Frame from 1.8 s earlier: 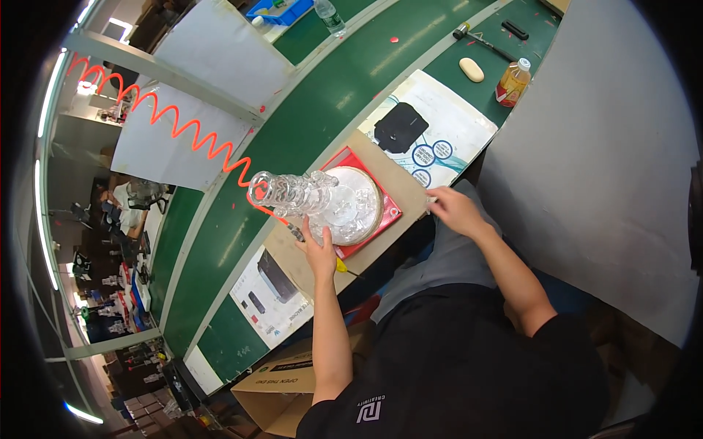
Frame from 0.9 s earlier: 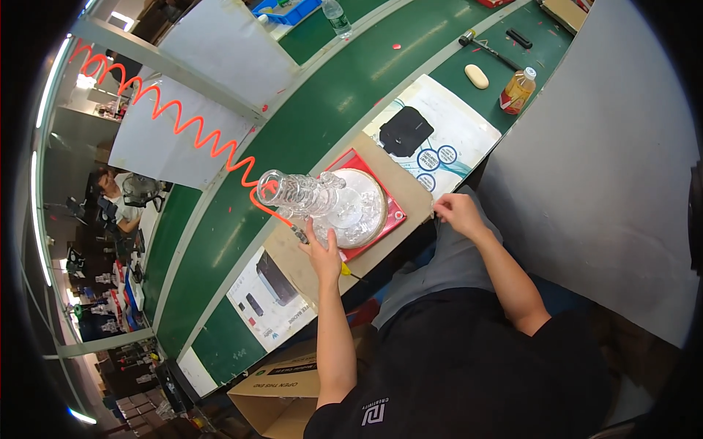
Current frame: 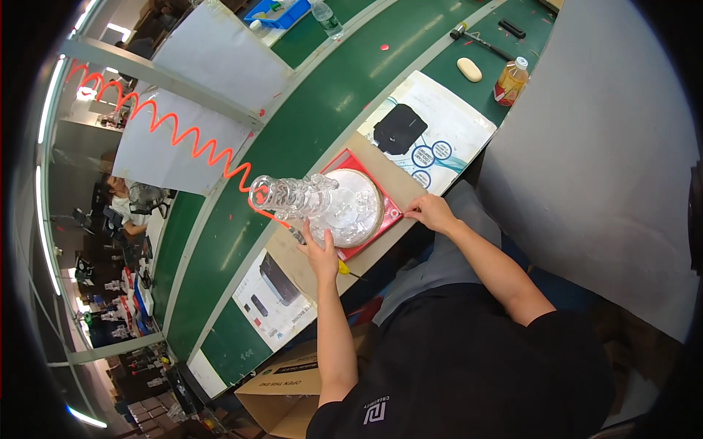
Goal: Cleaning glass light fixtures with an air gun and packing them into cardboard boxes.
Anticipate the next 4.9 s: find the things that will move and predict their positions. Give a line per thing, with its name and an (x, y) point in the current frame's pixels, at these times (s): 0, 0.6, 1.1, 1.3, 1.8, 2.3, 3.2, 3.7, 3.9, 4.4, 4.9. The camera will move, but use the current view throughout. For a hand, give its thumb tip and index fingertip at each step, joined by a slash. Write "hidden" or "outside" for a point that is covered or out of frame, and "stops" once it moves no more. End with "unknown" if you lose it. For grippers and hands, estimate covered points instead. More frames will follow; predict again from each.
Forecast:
clear glass fixture on red square base: (331, 204) (331, 204) (331, 204) (331, 204) (331, 204) (332, 185) (317, 176) (319, 175) (326, 169) (323, 173) (320, 173)
yellow air gun with orange coiled hose: (341, 266) (341, 266) (341, 266) (341, 266) (341, 266) (341, 266) (362, 220) (273, 108) (275, 81) (289, 95) (332, 127)
left hand: (328, 231)/(305, 220) (327, 231)/(305, 220) (327, 231)/(304, 220) (327, 231)/(304, 221) (327, 230)/(304, 219) (325, 209)/(304, 200) (348, 225)/(346, 195) (285, 139)/(251, 118) (291, 127)/(269, 113) (287, 129)/(258, 123) (292, 142)/(244, 132)
right hand: (407, 215)/(411, 213) (399, 209)/(395, 208) (406, 222)/(406, 214) (406, 220)/(408, 215) (401, 205)/(401, 208) (549, 205)/(552, 203) (351, 243)/(346, 192) (240, 67)/(232, 51) (246, 51)/(242, 27) (270, 48)/(262, 43) (311, 93)/(303, 93)

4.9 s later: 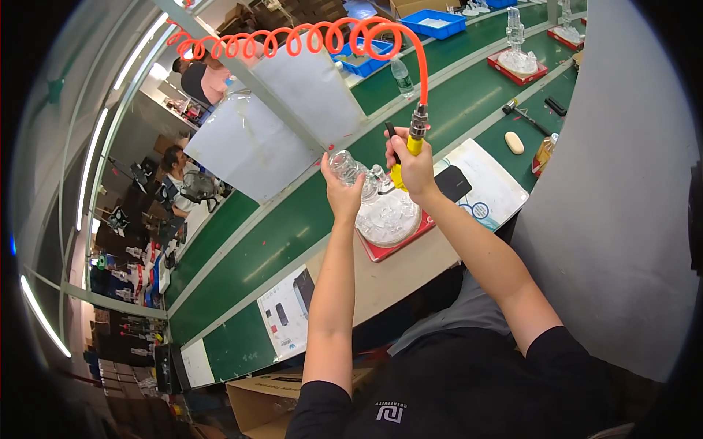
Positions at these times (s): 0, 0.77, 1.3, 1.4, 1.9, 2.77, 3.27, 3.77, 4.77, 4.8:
yellow air gun with orange coiled hose: (405, 165) (407, 191) (416, 181) (415, 179) (412, 183) (408, 197) (403, 205) (404, 217) (429, 145) (425, 146)
right hand: (393, 137)/(386, 135) (397, 169)/(394, 171) (406, 162)/(404, 164) (404, 161)/(402, 163) (397, 169)/(399, 172) (395, 183)/(398, 184) (388, 191)/(388, 191) (389, 203)/(391, 209) (416, 135)/(415, 141) (416, 132)/(416, 138)

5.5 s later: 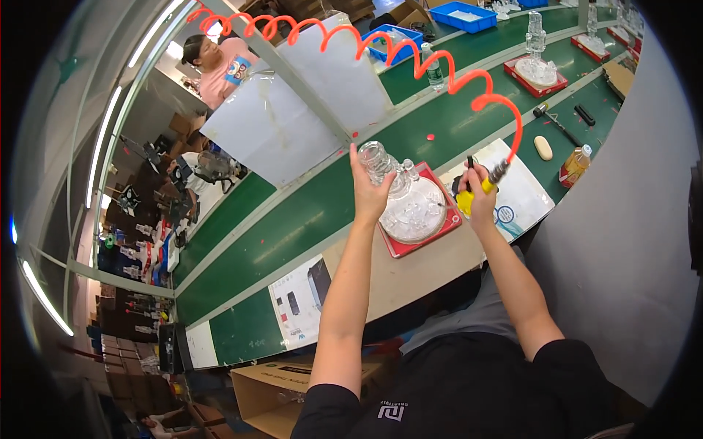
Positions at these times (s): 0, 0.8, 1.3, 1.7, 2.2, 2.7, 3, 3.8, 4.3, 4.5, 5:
clear glass fixture on red square base: (408, 201) (406, 199) (408, 200) (407, 199) (405, 198) (410, 201) (407, 197) (402, 202) (403, 205) (401, 220) (362, 281)
yellow air gun with orange coiled hose: (472, 196) (456, 260) (442, 254) (445, 255) (509, 240) (499, 238) (501, 237) (538, 246) (526, 240) (524, 243) (520, 246)
left hand: (392, 170)/(358, 145) (396, 247)/(388, 238) (391, 249)/(380, 240) (392, 250)/(390, 249) (391, 252)/(393, 253) (391, 256)/(394, 256) (390, 253)/(391, 254) (398, 265)/(382, 251) (418, 261)/(414, 242) (417, 272)/(411, 261) (307, 326)/(300, 317)
right hand: (469, 170)/(465, 164) (451, 238)/(446, 230) (440, 231)/(436, 227) (439, 236)/(436, 226) (509, 220)/(505, 211) (488, 230)/(486, 218) (488, 228)/(486, 217) (528, 243)/(529, 244) (516, 241)/(526, 238) (517, 247)/(525, 241) (406, 264)/(395, 212)

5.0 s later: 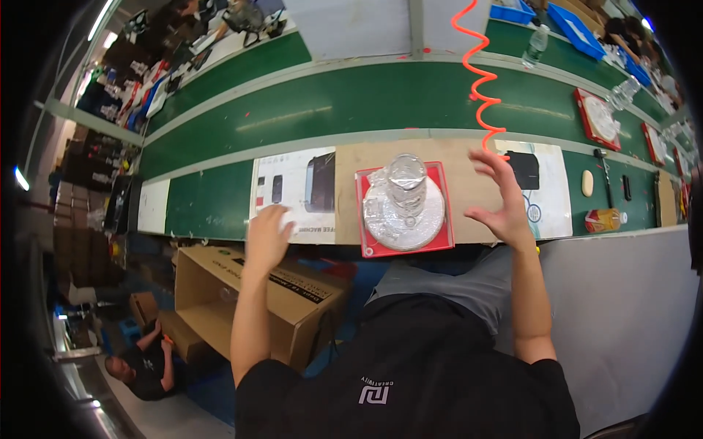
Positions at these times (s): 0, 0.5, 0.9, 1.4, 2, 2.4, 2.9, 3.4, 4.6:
clear glass fixture on red square base: (403, 204) (366, 207) (324, 234) (194, 310) (214, 315) (233, 311) (232, 322) (253, 322) (282, 317)
open printed cardboard box: (258, 302) (256, 312) (248, 301) (295, 326) (228, 304) (253, 305) (254, 304) (252, 298) (232, 313)
clear glass fixture on red square base: (227, 294) (235, 296) (252, 288) hidden hidden hidden hidden (248, 281) (224, 306)
left hand: (290, 225)/(285, 212) (229, 341)/(220, 342) (235, 333)/(222, 330) (239, 333)/(228, 327) (221, 339)/(221, 334) (222, 332)/(217, 323) (218, 353)/(221, 345) (224, 335)/(226, 332) (228, 334)/(229, 332)
right hand: (463, 211)/(483, 150) (392, 229)/(374, 168) (348, 206)/(354, 169) (232, 192)/(231, 175) (208, 266)/(217, 238) (223, 318)/(230, 284) (255, 367)/(229, 348) (264, 345)/(245, 327) (244, 321)/(257, 303)

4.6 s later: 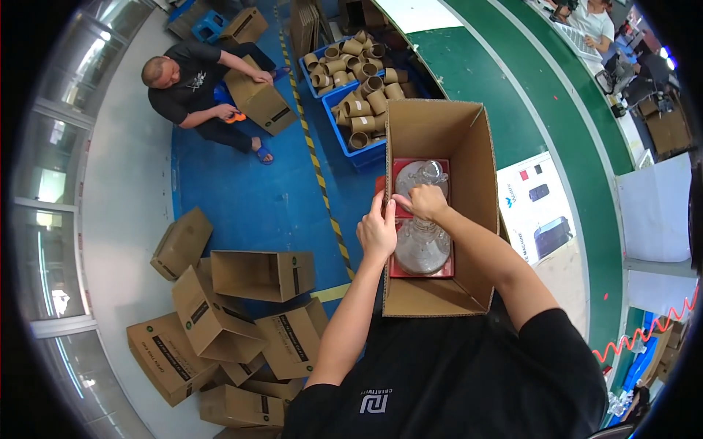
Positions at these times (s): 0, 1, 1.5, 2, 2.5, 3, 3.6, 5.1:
clear glass fixture on red square base: (422, 241) (416, 253) (431, 255) (338, 227) (284, 209) (252, 198) (252, 202) hidden
open printed cardboard box: (439, 209) (438, 205) (423, 206) (335, 229) (257, 190) (244, 188) (246, 198) (246, 198)
clear glass fixture on red square base: (422, 179) (415, 192) (412, 189) (308, 195) (258, 199) (231, 202) (231, 208) hidden
open printed cardboard box: (261, 275) (261, 275) (261, 275) (261, 275) (261, 275) (261, 275) (258, 274) (223, 350)
open printed cardboard box: (214, 318) (214, 318) (214, 318) (214, 318) (214, 318) (214, 318) (182, 306) (451, 308)
left hand: (392, 201)/(383, 193) (393, 207)/(384, 199) (346, 344)/(353, 345) (303, 354)/(309, 350) (251, 342)/(255, 341) (299, 354)/(310, 351) (224, 329)/(225, 335) (573, 253)/(600, 271)
right hand: (395, 198)/(418, 202) (413, 247)/(420, 246) (402, 204)/(408, 215) (341, 241)/(351, 241) (260, 178)/(269, 169) (263, 198)/(266, 195) (297, 259)/(295, 255) (230, 322)/(226, 325)

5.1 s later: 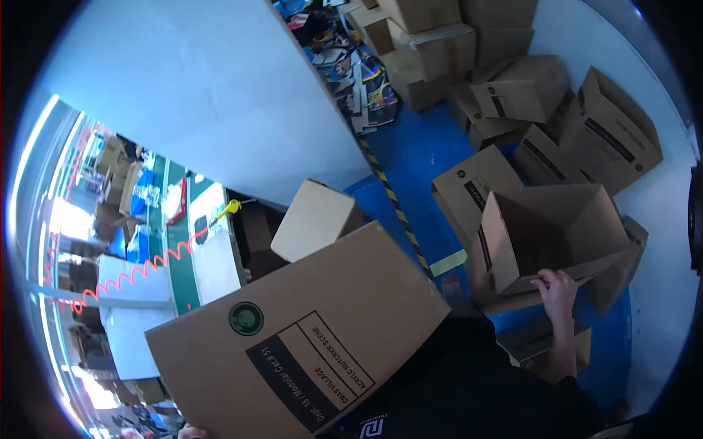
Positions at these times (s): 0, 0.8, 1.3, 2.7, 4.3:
open printed cardboard box: (549, 236) (400, 202) (386, 267) (373, 285) (381, 214)
open printed cardboard box: (297, 335) (319, 420) (363, 422) (318, 422) (335, 416)
left hand: (202, 421)/(183, 403) outside outside (289, 411)/(289, 410) (300, 406)/(296, 403)
right hand: (537, 283)/(543, 277) (449, 225)/(448, 218) (428, 257)/(434, 248) (412, 313)/(416, 306) (361, 287)/(362, 284)

